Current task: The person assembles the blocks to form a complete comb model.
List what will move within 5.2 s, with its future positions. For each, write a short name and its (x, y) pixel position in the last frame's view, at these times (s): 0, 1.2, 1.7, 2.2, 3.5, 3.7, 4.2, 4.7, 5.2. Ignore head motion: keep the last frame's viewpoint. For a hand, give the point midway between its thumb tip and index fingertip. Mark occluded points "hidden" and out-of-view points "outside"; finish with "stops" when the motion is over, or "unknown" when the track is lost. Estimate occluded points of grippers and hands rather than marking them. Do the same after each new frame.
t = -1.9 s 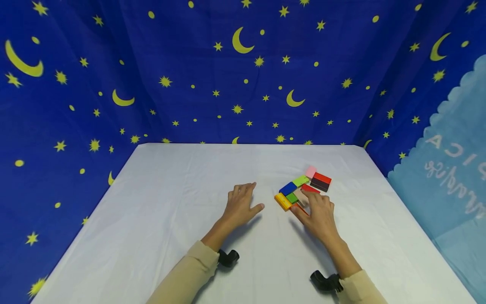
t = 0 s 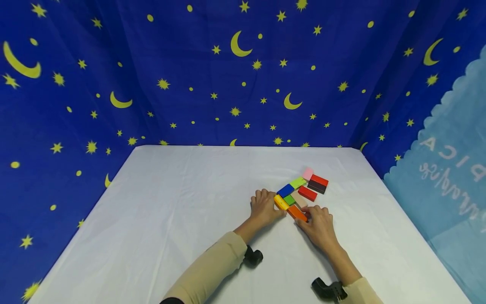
yellow block: (281, 203) (254, 196) (241, 192) (235, 188) (234, 187) (235, 187) (238, 184) stops
orange block: (298, 215) (280, 215) (264, 210) (254, 204) (251, 203) (249, 203) (242, 200) stops
left hand: (279, 204) (252, 197) (238, 192) (233, 189) (230, 187) (231, 185) (234, 183) stops
right hand: (296, 216) (279, 217) (262, 212) (251, 207) (250, 204) (248, 204) (241, 201) stops

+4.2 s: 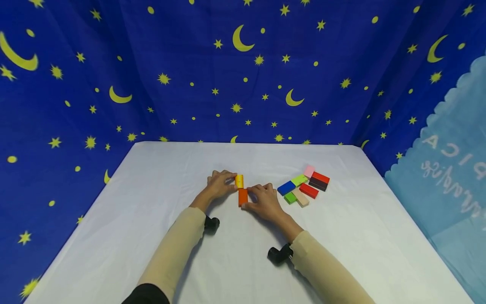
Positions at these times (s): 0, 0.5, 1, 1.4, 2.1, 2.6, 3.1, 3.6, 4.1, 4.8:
right hand: (242, 198) (241, 198) (239, 196) (239, 196) (239, 196) (239, 195) (240, 194) (267, 192) (298, 198) (300, 200)

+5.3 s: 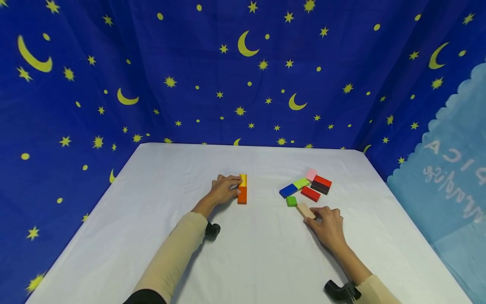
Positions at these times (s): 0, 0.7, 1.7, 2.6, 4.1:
natural wood block: (306, 212) (266, 217) (263, 217) (242, 214) (244, 202)
right hand: (306, 215) (264, 222) (260, 218) (240, 213) (243, 203)

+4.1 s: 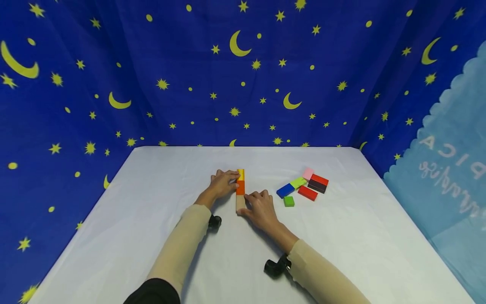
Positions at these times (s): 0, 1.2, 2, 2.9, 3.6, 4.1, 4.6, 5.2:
small green block: (289, 201) (287, 201) (269, 213) (240, 220) (239, 216) (239, 215) stops
right hand: (239, 204) (288, 201) (269, 214) (239, 220) (239, 212) (239, 211) (240, 208) (270, 196)

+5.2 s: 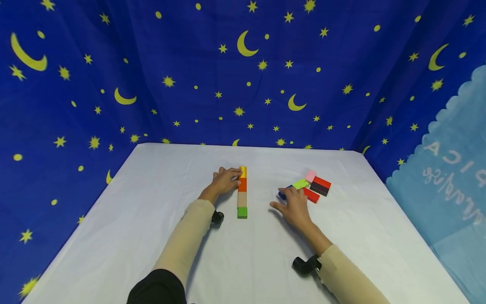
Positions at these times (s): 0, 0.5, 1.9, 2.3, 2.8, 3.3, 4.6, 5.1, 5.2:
red block: (311, 195) (309, 195) (268, 224) (255, 228) (246, 236) (246, 236) (243, 226) stops
right hand: (273, 197) (308, 194) (269, 228) (255, 233) (249, 247) (246, 238) (241, 227) (246, 221) (255, 216)

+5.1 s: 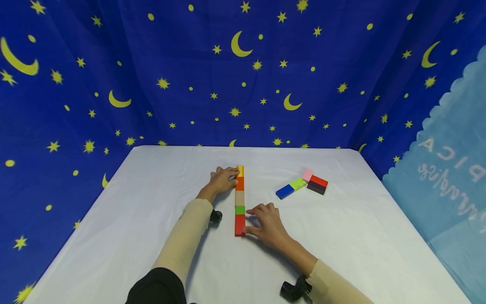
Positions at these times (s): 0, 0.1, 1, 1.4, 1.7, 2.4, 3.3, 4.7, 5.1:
dark brown block: (316, 187) (316, 187) (315, 188) (312, 192) (311, 193) (311, 195) (255, 246) (239, 248) (239, 246)
right hand: (244, 222) (252, 216) (316, 189) (311, 195) (310, 194) (308, 194) (251, 248) (236, 249) (237, 247)

